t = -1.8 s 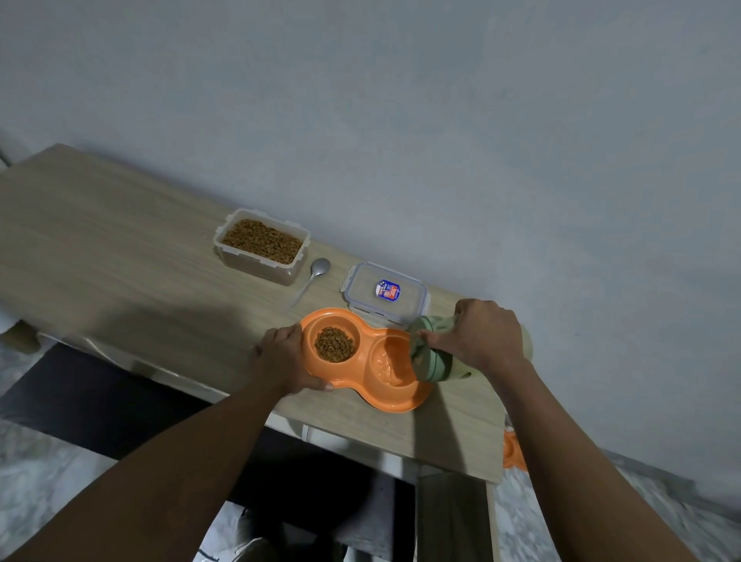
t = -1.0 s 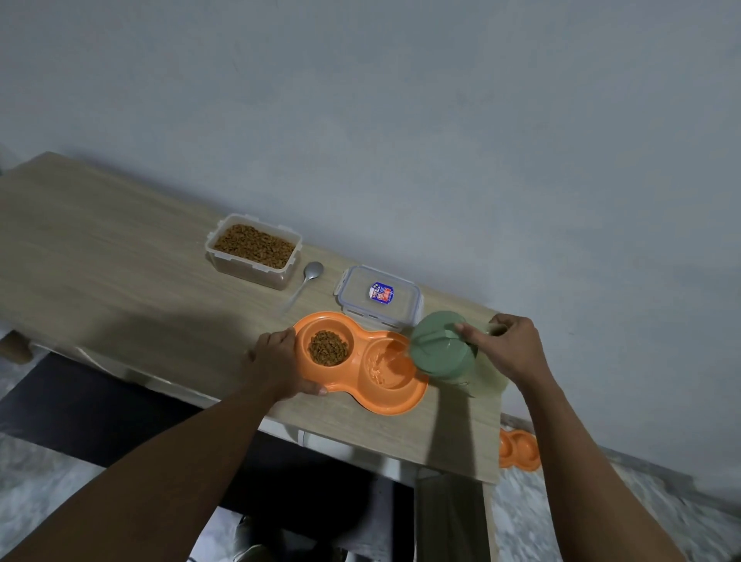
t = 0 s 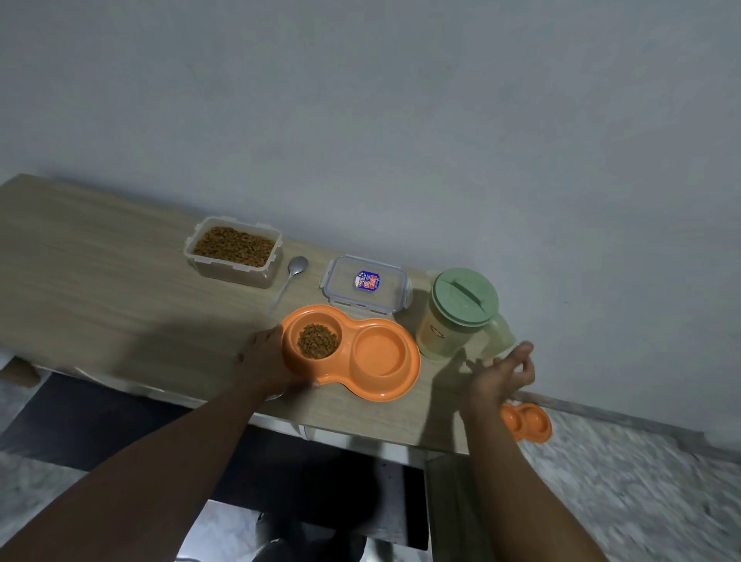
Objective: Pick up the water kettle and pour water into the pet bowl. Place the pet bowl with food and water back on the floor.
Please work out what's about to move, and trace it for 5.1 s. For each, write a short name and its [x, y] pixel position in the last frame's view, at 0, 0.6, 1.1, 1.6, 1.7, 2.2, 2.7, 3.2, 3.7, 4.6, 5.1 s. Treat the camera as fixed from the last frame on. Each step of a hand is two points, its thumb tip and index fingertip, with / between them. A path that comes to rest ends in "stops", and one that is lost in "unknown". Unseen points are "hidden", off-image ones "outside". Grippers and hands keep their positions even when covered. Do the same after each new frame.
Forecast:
orange double pet bowl: [350, 351] [342, 373] [378, 457] outside outside outside [675, 526] [565, 438] [493, 426] [453, 415] [451, 401]
left hand: [325, 379]/[298, 335] [288, 365]/[285, 362] [290, 430]/[300, 410] outside/[454, 532] outside outside [632, 521]/[616, 498] [528, 431]/[519, 424] [460, 429]/[466, 418] [432, 419]/[423, 415] [440, 410]/[428, 405]
right hand: [524, 342]/[517, 353] [409, 401]/[409, 399] [466, 517]/[454, 513] outside outside outside outside [617, 454]/[618, 454] [527, 437]/[528, 433] [483, 433]/[485, 426] [479, 424]/[482, 419]

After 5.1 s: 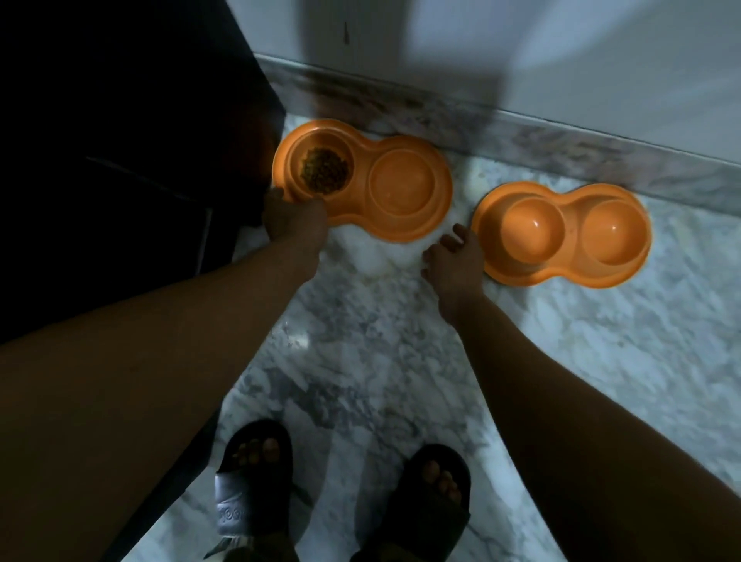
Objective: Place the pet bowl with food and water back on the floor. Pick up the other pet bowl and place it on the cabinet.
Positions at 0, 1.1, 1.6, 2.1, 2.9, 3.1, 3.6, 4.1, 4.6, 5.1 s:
orange double pet bowl: [362, 180] [364, 195] [364, 195] [364, 195] [364, 195] [364, 195] hidden hidden hidden hidden
orange double pet bowl: [562, 234] [572, 259] outside hidden hidden hidden hidden hidden hidden hidden
left hand: [314, 206]/[290, 191] [514, 265]/[498, 270] unknown
right hand: [430, 247]/[451, 231] [619, 300]/[605, 308] unknown

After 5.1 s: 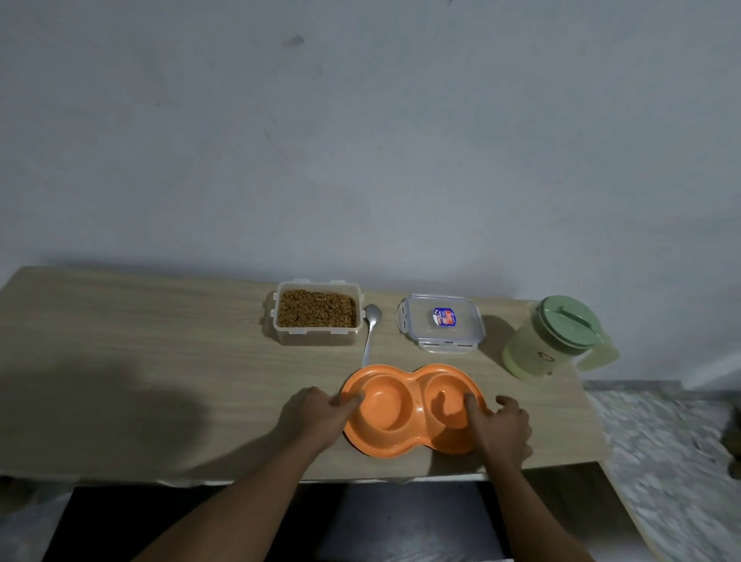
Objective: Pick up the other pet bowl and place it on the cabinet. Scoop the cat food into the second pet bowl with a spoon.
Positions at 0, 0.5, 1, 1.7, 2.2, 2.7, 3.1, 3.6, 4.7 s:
metal spoon: [369, 329] [372, 323] [376, 312] [362, 307] [360, 321] [362, 332] [364, 320] [400, 379] [378, 322]
clear box of cat food: [317, 312] [317, 312] [318, 311] [356, 326] stops
left hand: [365, 389]/[342, 422] [272, 311]/[271, 314] [273, 321]/[263, 312] [315, 332]/[305, 320] [315, 333]/[305, 322] [317, 336]/[306, 325] stops
right hand: [465, 395]/[490, 404] [374, 345]/[374, 350] [372, 313]/[374, 323] [382, 302]/[375, 304] [379, 310]/[368, 313] [375, 321]/[368, 324] [384, 316]/[380, 318] [428, 383]/[421, 385] [400, 334]/[390, 330]

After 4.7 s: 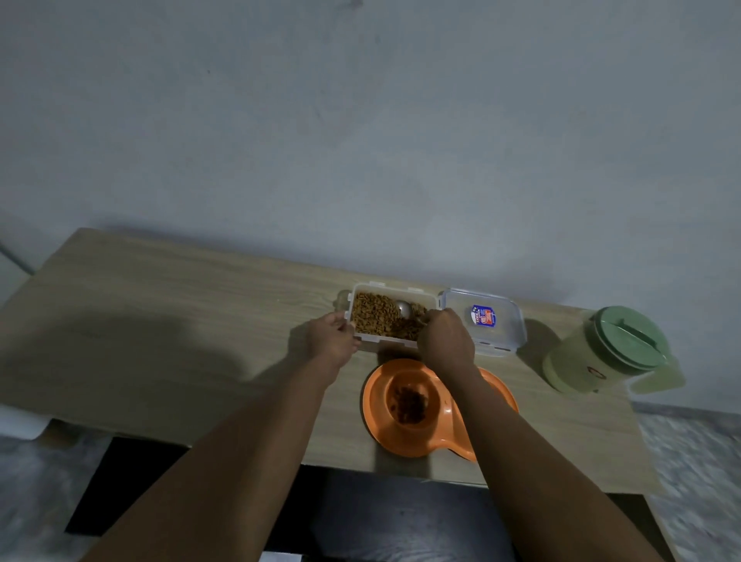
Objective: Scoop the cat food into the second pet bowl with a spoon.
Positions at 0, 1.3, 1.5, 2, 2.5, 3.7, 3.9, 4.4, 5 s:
metal spoon: [411, 316] [435, 392] [428, 383] [414, 323] [383, 332] [430, 387] [429, 392] [461, 328] [388, 320]
clear box of cat food: [391, 316] [391, 316] [392, 317] [395, 318] [393, 314] [392, 316] [392, 318] [382, 318] [335, 300]
left hand: [349, 327]/[339, 313] [349, 327]/[340, 312] [350, 327]/[341, 312] [352, 328]/[341, 313] [349, 326]/[340, 314] [350, 329]/[344, 314] [351, 331]/[344, 316] [341, 323]/[341, 321] [291, 307]/[296, 306]
right hand: [435, 331]/[425, 326] [455, 403]/[446, 399] [463, 399]/[453, 390] [440, 342]/[431, 333] [400, 336]/[391, 332] [453, 401]/[445, 395] [462, 410]/[450, 396] [479, 365]/[474, 346] [387, 333]/[381, 330]

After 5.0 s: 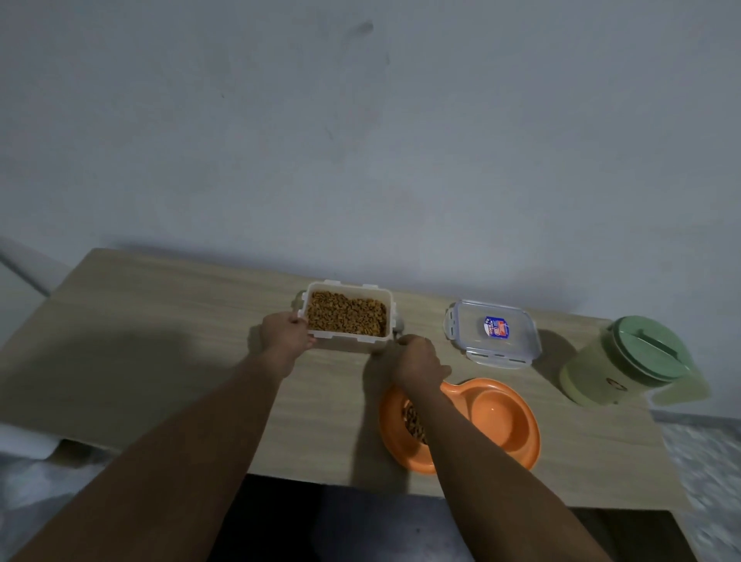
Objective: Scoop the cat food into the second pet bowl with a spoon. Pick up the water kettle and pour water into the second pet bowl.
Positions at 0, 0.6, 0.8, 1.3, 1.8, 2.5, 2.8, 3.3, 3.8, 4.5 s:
orange double pet bowl: [460, 425] [460, 425] [460, 425] [460, 425] [463, 428] [494, 429] stops
green lidded water kettle: [625, 362] [625, 362] [625, 362] [625, 362] [625, 362] [626, 379] [610, 405] [603, 406] [605, 397] [616, 405]
left hand: [303, 323]/[308, 322] [301, 325]/[304, 321] [302, 326]/[303, 323] [304, 332]/[309, 345] [455, 475]/[402, 402] [486, 475]/[424, 413] [486, 475]/[425, 415] [484, 472]/[421, 412] stops
right hand: [401, 348]/[394, 344] [391, 346]/[397, 350] [396, 347]/[396, 350] [423, 344]/[420, 350] [626, 423]/[621, 419] [687, 363]/[682, 398] [620, 380]/[633, 381] [580, 392]/[592, 377] [571, 394]/[587, 374] [609, 389]/[622, 385]

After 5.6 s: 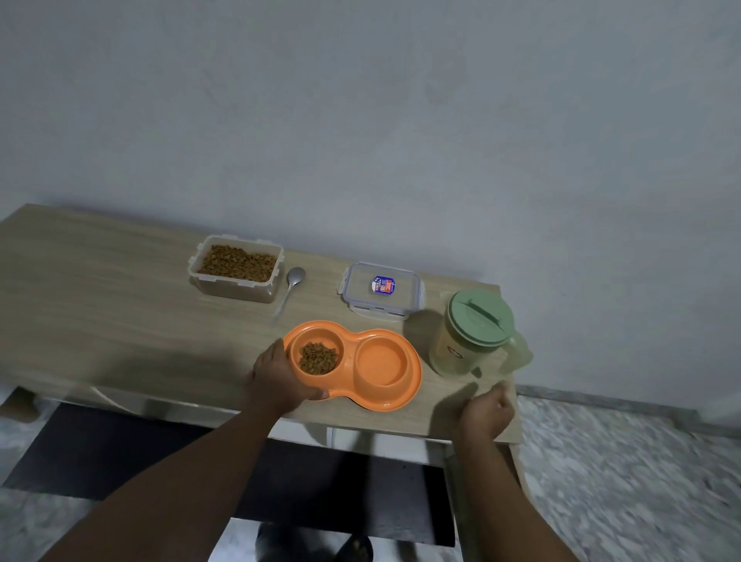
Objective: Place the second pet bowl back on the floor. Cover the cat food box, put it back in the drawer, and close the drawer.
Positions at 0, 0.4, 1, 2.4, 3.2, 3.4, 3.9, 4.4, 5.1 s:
orange double pet bowl: [352, 365] [351, 367] [380, 427] outside [613, 413] [571, 417] [522, 430] [517, 414] [532, 405]
left hand: [330, 397]/[295, 354] [325, 396]/[291, 353] [340, 466]/[316, 395] outside/[715, 482] [606, 411]/[587, 399] [560, 418]/[544, 406] [506, 432]/[494, 430] [505, 414]/[483, 416] [523, 412]/[503, 407]
right hand: [504, 382]/[490, 388] [414, 393]/[412, 384] [443, 469]/[444, 458] outside [652, 419]/[650, 424] [606, 421]/[606, 426] [548, 430]/[548, 441] [542, 417]/[549, 421] [557, 412]/[560, 409]

